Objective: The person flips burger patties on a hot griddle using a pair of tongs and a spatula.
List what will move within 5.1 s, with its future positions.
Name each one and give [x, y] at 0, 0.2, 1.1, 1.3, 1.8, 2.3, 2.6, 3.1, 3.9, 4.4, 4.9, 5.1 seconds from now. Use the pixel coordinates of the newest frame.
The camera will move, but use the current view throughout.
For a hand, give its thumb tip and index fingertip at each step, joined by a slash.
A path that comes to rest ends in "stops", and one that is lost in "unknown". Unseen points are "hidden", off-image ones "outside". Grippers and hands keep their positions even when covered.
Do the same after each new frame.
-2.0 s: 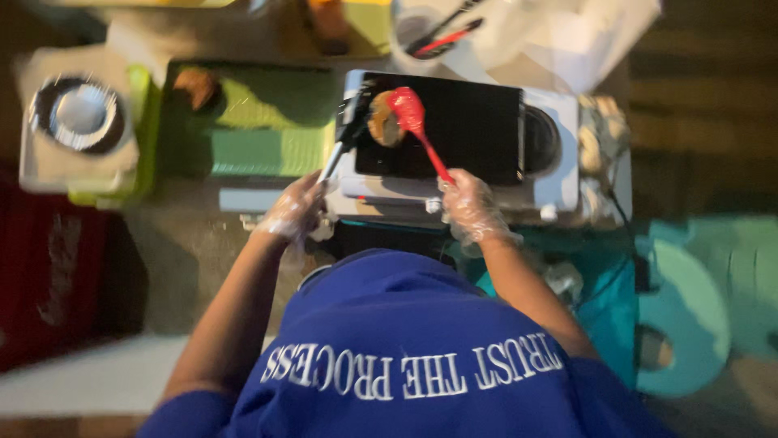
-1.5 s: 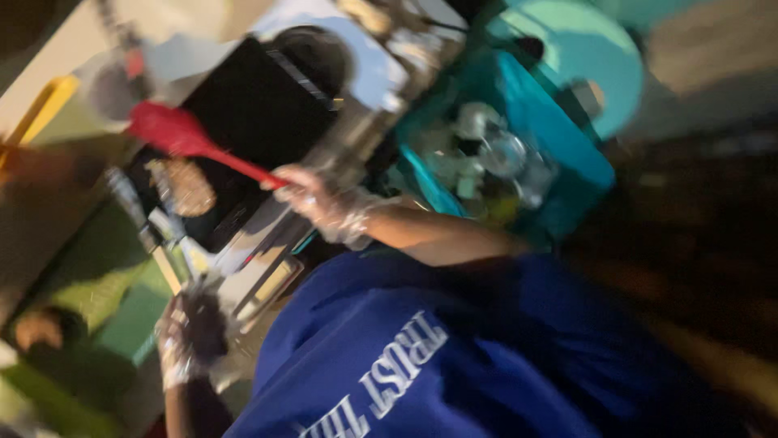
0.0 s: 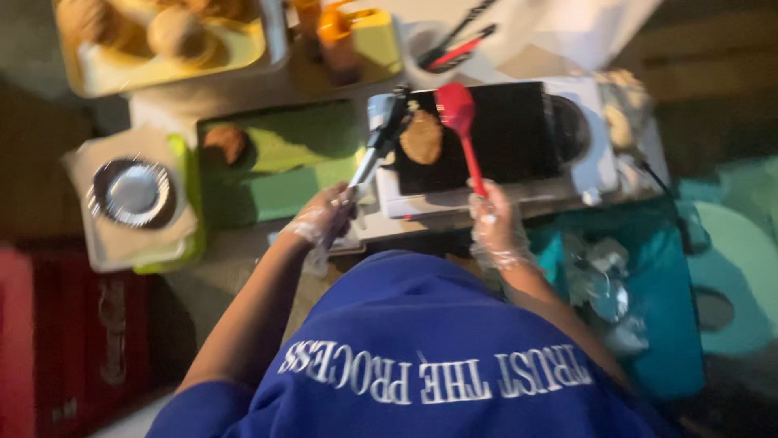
black-tipped metal tongs: [381, 144] [379, 139] [329, 131] [329, 129] [324, 127] [327, 127] [330, 130] [336, 133] [346, 137] [333, 126] [341, 132] [354, 138]
red silicone spatula: [466, 139] [478, 124] [398, 113] [395, 117] [391, 127] [392, 131] [395, 132] [410, 114] [401, 132] [442, 102] [435, 94] [449, 84]
flat oval burger patty: [421, 136] [421, 136] [421, 136] [421, 136] [421, 136] [421, 136] [421, 136] [421, 136] [387, 101] [429, 69] [396, 87] [396, 87]
left hand: [349, 189]/[359, 192] [353, 186]/[360, 197] [314, 181]/[324, 190] [314, 181]/[324, 190] [314, 181]/[324, 191] [316, 181]/[325, 189] [319, 180]/[327, 193] [322, 184]/[331, 191] [336, 186]/[337, 190] [325, 179]/[333, 188] [329, 183]/[335, 190] [338, 187]/[342, 193]
right hand: [473, 196]/[471, 182] [487, 189]/[484, 176] [427, 150]/[420, 123] [427, 154]/[415, 131] [426, 163]/[416, 140] [428, 168]/[417, 145] [427, 170]/[416, 144] [439, 154]/[430, 125] [416, 176]/[413, 142] [457, 168]/[460, 130] [464, 150]/[457, 117] [478, 132]/[474, 105]

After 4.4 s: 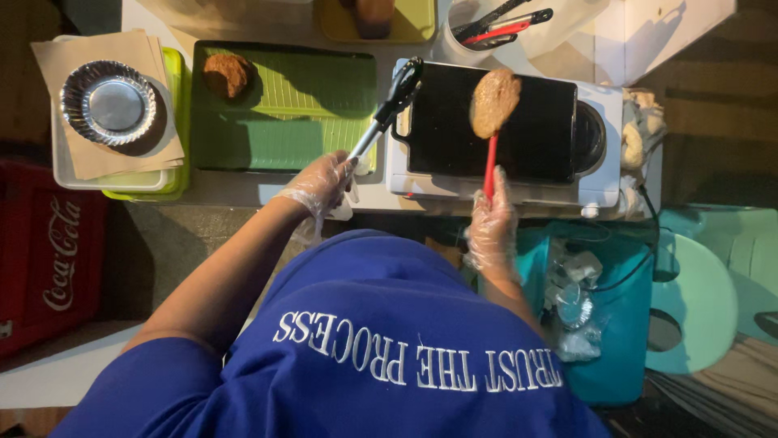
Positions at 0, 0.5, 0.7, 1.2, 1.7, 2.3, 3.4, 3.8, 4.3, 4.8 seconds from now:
black-tipped metal tongs: [384, 114] [388, 123] [398, 135] [397, 128] [393, 124] [395, 121] [386, 113] [386, 113] [389, 122] [395, 120]
red silicone spatula: [494, 139] [493, 129] [507, 126] [472, 143] [475, 134] [470, 145] [472, 125] [455, 147] [458, 158] [486, 151]
flat oval burger patty: [494, 102] [458, 105] [458, 105] [449, 111] [456, 115] stops
right hand: [479, 205]/[497, 172] [495, 192]/[504, 160] [513, 182]/[520, 155] [477, 199]/[486, 173] [490, 186]/[495, 158] [468, 207]/[476, 181] [490, 173]/[486, 142] [472, 196]/[471, 169] [481, 216]/[482, 186] [493, 208]/[501, 184]

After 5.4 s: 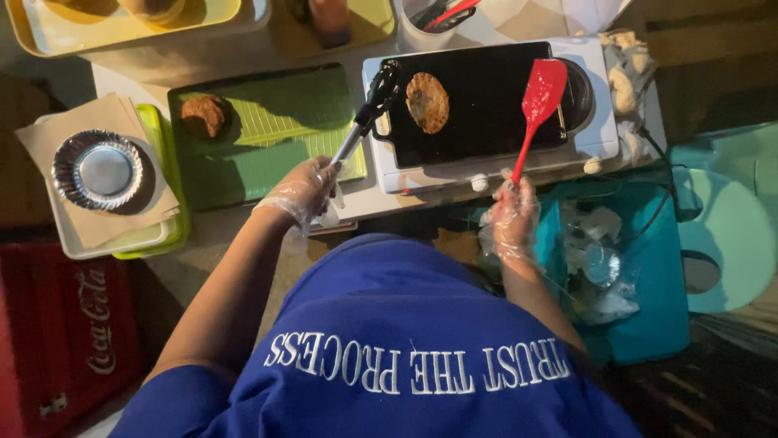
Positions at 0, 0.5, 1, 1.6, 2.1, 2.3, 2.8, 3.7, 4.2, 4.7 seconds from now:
black-tipped metal tongs: [365, 116] [387, 126] [390, 132] [374, 123] stops
red silicone spatula: [532, 125] [461, 120] [464, 119] [475, 124] [467, 122] [459, 119] [438, 126] [446, 140] [437, 127] [468, 117]
left hand: [336, 164]/[338, 169] [352, 174]/[353, 171] [360, 178]/[360, 176] [349, 170]/[347, 171] stops
right hand: [507, 184]/[509, 172] [474, 173]/[476, 144] [473, 171]/[478, 141] [477, 177]/[485, 142] [472, 178]/[481, 143] [465, 172]/[473, 138] [450, 174]/[453, 143] [460, 188]/[462, 158] [447, 168]/[449, 138] [476, 167]/[478, 132]

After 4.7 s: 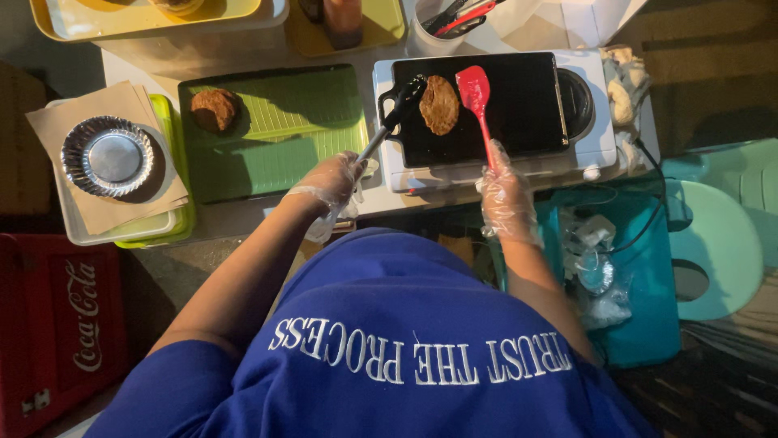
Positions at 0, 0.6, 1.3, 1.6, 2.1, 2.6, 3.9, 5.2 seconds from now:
red silicone spatula: [483, 120] [476, 115] [456, 121] [453, 140] [451, 141] [451, 141] [462, 135] [499, 116]
flat oval burger patty: [439, 105] [439, 105] [439, 105] [439, 105] [439, 105] [439, 105] [436, 103] [494, 78]
right hand: [488, 170]/[491, 136] [480, 168]/[489, 135] [468, 167]/[473, 138] [466, 192]/[470, 162] [463, 192]/[468, 160] [465, 190]/[469, 159] [467, 192]/[474, 156] [497, 184]/[507, 150]

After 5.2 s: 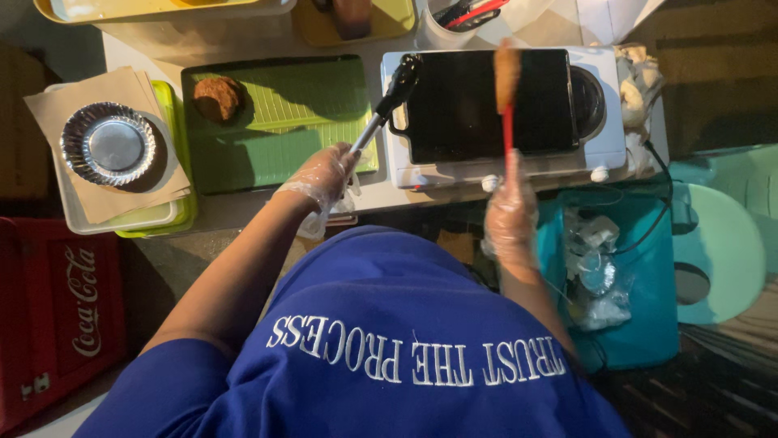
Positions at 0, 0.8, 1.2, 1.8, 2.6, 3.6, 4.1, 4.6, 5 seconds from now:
black-tipped metal tongs: [384, 108] [402, 123] [394, 116] [378, 105] [383, 109] stops
red silicone spatula: [508, 114] [500, 119] [472, 129] [469, 118] [483, 107] [544, 116] [571, 122] [559, 111] [486, 139]
flat oval burger patty: [506, 75] [461, 97] [446, 101] [438, 98] stops
left hand: [359, 154]/[355, 155] [368, 165]/[363, 168] [366, 156]/[359, 160] [352, 151]/[350, 155] stops
right hand: [503, 184]/[515, 150] [515, 180]/[519, 156] [477, 190]/[480, 166] [486, 178]/[490, 149] [492, 167]/[499, 136] [549, 159]/[532, 163] [565, 161]/[574, 144] [551, 166]/[564, 148] [498, 197]/[503, 179]

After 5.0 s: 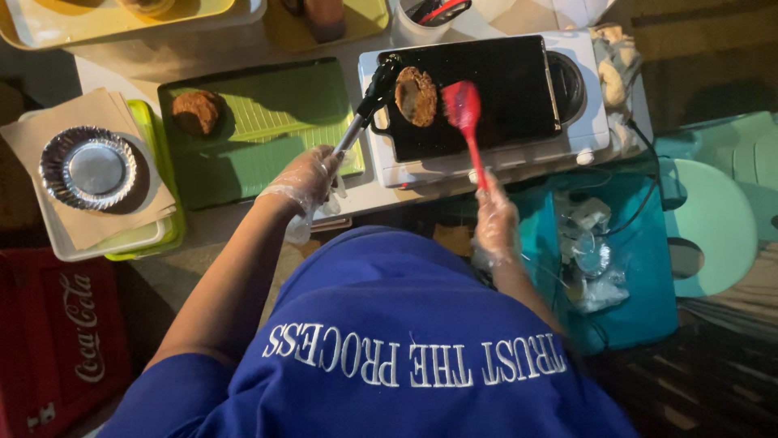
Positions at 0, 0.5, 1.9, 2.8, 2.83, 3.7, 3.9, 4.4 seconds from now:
black-tipped metal tongs: [365, 108] [366, 111] [355, 106] [351, 103] stops
red silicone spatula: [469, 134] [504, 144] [541, 91] [534, 82] [528, 84] [536, 88] [482, 87] [480, 87]
left hand: [340, 157]/[337, 157] [341, 156]/[341, 165] [332, 152]/[333, 163] stops
right hand: [485, 192]/[490, 173] [505, 199]/[512, 185] [544, 134]/[549, 115] [552, 123]/[546, 114] [548, 128]/[545, 116] [541, 132]/[544, 114] [498, 135]/[500, 118] [501, 136]/[503, 116]

